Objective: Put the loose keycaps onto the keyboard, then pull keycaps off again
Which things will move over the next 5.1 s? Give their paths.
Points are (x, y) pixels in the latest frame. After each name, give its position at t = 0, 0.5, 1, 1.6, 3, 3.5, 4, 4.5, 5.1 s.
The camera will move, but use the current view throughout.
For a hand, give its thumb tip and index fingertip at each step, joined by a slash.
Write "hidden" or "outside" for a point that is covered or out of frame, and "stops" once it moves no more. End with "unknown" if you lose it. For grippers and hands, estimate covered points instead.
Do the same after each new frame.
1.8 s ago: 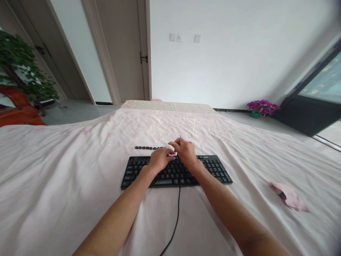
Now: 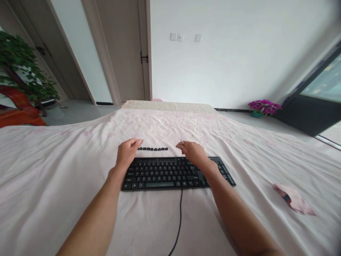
black keycap: hidden (179, 158) (172, 148) (169, 149) hidden (170, 149) stops
left hand: (141, 142)/(142, 142) (126, 145)/(128, 146) (127, 145)/(129, 146) (127, 145)/(129, 146) (182, 158)/(183, 153) (185, 158)/(183, 159) (186, 156)/(184, 160) (184, 156)/(183, 150) (132, 146)/(133, 146)
right hand: (179, 145)/(178, 149) (182, 159)/(181, 158) (175, 147)/(175, 147) (173, 148)/(172, 147) (189, 142)/(184, 146) (182, 144)/(182, 147) (184, 147)/(182, 151) (197, 137)/(188, 144) (178, 156)/(182, 157)

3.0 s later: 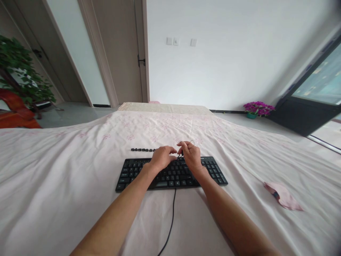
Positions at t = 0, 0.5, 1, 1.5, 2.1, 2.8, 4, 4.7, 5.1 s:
small metal prying tool: (181, 154) (181, 153) (183, 154) (185, 154) hidden hidden (190, 147) (184, 154) (184, 151)
black keycap: hidden hidden hidden hidden (172, 157) (171, 147) (168, 149) stops
left hand: (176, 158)/(177, 153) (179, 158)/(177, 159) (180, 156)/(178, 160) (177, 156)/(177, 150) (127, 147)/(128, 147) (128, 148)/(129, 148) (128, 146)/(129, 146) (181, 159)/(181, 154) (184, 159)/(182, 159)
right hand: (182, 142)/(178, 146) (175, 144)/(176, 148) (177, 147)/(176, 151) (189, 137)/(181, 144) (172, 156)/(176, 157) (174, 147)/(173, 147) (188, 133)/(184, 142) (181, 145)/(181, 149) (177, 145)/(179, 148)

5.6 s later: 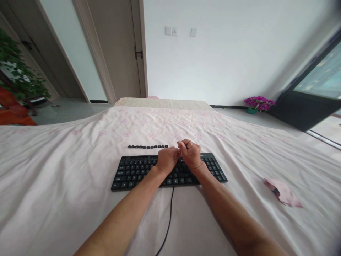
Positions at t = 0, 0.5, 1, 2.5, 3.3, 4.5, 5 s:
small metal prying tool: (188, 148) (194, 147) (178, 143) hidden hidden (187, 148) (191, 148)
left hand: (183, 152)/(180, 156) (181, 154)/(181, 149) (178, 148)/(174, 141) (120, 146)/(120, 144) (118, 146)/(121, 145) (187, 156)/(183, 155) (186, 152)/(184, 156)
right hand: (179, 141)/(179, 147) (191, 131)/(185, 133) (176, 145)/(176, 148) (175, 147)/(174, 146) (180, 134)/(179, 140) (182, 140)/(183, 144) (184, 142)/(183, 147)

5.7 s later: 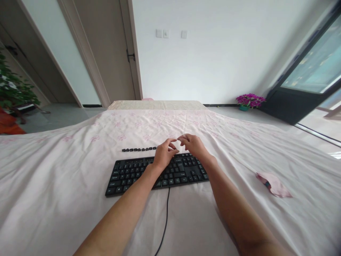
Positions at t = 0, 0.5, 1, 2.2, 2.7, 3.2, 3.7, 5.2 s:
left hand: (178, 152)/(177, 141) (172, 152)/(171, 136) (123, 143)/(116, 133) (111, 158)/(113, 154) (113, 161)/(117, 156) stops
right hand: (181, 139)/(178, 141) (175, 149)/(173, 149) (175, 145)/(174, 145) (216, 152)/(213, 153) stops

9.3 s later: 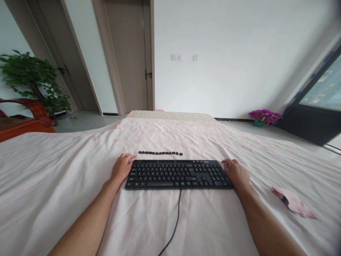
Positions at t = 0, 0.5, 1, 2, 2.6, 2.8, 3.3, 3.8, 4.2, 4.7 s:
small metal prying tool: hidden hidden (220, 154) (198, 158) (198, 156) (199, 157) (201, 158) (205, 153) hidden hidden
black keycap: hidden hidden hidden hidden hidden hidden hidden hidden (196, 160) (195, 153)
left hand: (131, 161)/(135, 157) (132, 160)/(135, 157) (132, 159)/(135, 155) (196, 164)/(197, 157) (196, 161)/(194, 163) (197, 160)/(194, 163) (199, 162)/(199, 161) (191, 158)/(192, 154) (148, 153)/(149, 153) (137, 156)/(138, 155)
right hand: (226, 163)/(223, 163) (225, 161)/(224, 163) (219, 145)/(214, 149) (199, 146)/(198, 153) (193, 147)/(194, 154) (195, 148)/(195, 155) (202, 148)/(197, 155) (198, 150)/(195, 151) (197, 161)/(195, 161) (196, 153)/(196, 153)

